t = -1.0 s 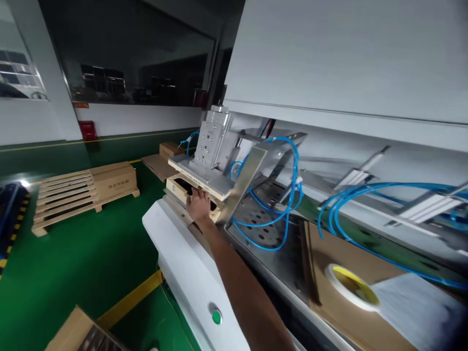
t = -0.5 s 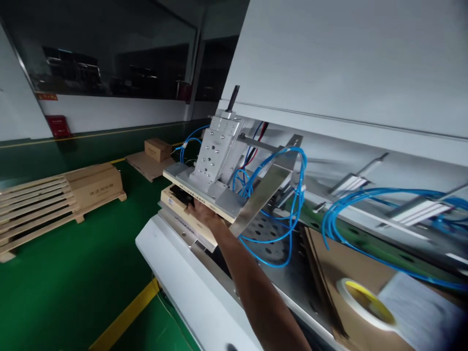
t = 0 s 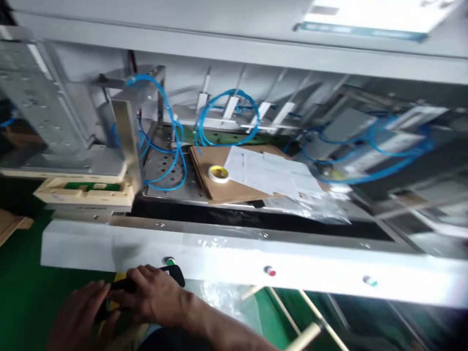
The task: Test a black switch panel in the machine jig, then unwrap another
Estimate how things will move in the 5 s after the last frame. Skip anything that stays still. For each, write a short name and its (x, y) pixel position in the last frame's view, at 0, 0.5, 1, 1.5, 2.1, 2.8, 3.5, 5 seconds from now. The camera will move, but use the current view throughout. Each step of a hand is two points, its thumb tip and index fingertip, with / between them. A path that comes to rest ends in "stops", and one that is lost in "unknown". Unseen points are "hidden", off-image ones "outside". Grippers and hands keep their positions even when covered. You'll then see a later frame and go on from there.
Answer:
black switch panel: (143, 288) (186, 239) (224, 249) (229, 248) (226, 248) (226, 247) (226, 248) (231, 250)
left hand: (119, 312)/(117, 283) (184, 258)/(178, 234) (215, 257)/(218, 238) (220, 255)/(222, 239) (208, 248)/(208, 230) (190, 263)/(196, 263) (189, 246)/(193, 242) (209, 254)/(217, 240)
right hand: (117, 314)/(108, 289) (236, 278)/(231, 270) (244, 275)/(233, 263) (245, 277)/(234, 264) (240, 275)/(233, 266) (241, 275)/(238, 266) (261, 259)/(252, 247) (277, 239)/(270, 237)

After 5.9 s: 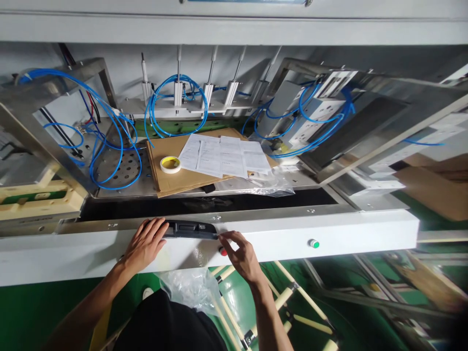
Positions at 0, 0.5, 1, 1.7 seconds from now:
right hand: (221, 236)/(218, 239) (223, 226)/(223, 223) (189, 238)/(181, 231) (188, 229)/(184, 228)

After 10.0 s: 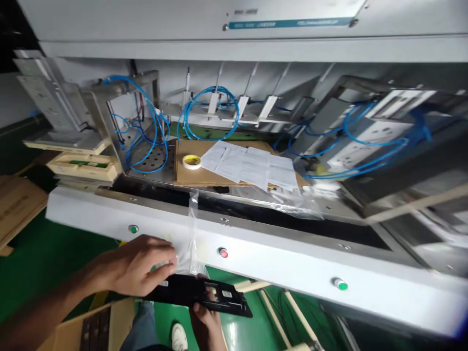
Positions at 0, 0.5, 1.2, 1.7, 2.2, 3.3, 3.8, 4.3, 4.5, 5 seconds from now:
black switch panel: (197, 293) (205, 274) (214, 249) (237, 258) (246, 257) (100, 174) (95, 164) (91, 154) (90, 151) (86, 159)
clear plastic bag: (189, 244) (215, 217) (195, 207) stops
left hand: (170, 261)/(166, 274) (183, 203)/(182, 205) (179, 217)/(182, 206) (178, 218)/(181, 204) (181, 219)/(182, 202) (91, 207)/(115, 218) (70, 205)/(84, 220) (70, 186)/(81, 195) (73, 161)/(76, 157) (79, 184)/(77, 176)

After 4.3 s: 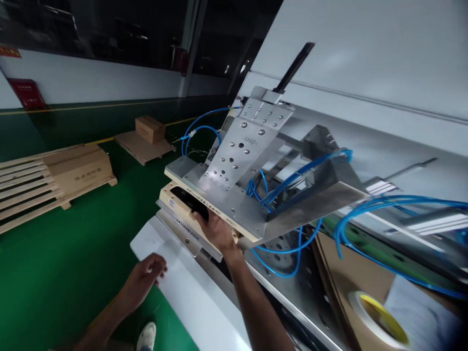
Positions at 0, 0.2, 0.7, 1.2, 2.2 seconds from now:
black switch panel: (201, 218) (199, 209) (191, 218) stops
left hand: (164, 258)/(165, 267) (180, 219)/(180, 207) (173, 257)/(173, 240) outside outside

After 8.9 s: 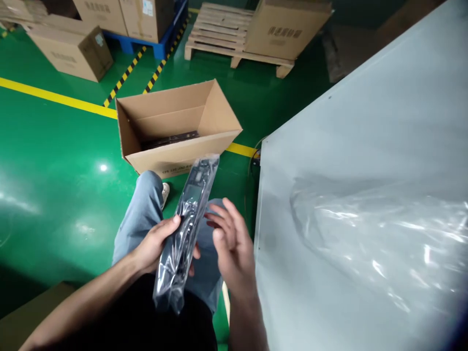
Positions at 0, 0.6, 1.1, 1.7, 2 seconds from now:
black switch panel in clear bag: (184, 232) (183, 196) (187, 194) (195, 208) (197, 202)
left hand: (181, 213)/(194, 242) (178, 204)/(191, 203) (182, 210)/(191, 210) (184, 218)/(195, 212) (188, 220)/(197, 217)
right hand: (216, 224)/(223, 198) (197, 236)/(195, 221) (201, 230)/(199, 219) (202, 224)/(198, 220) (206, 224)/(202, 223)

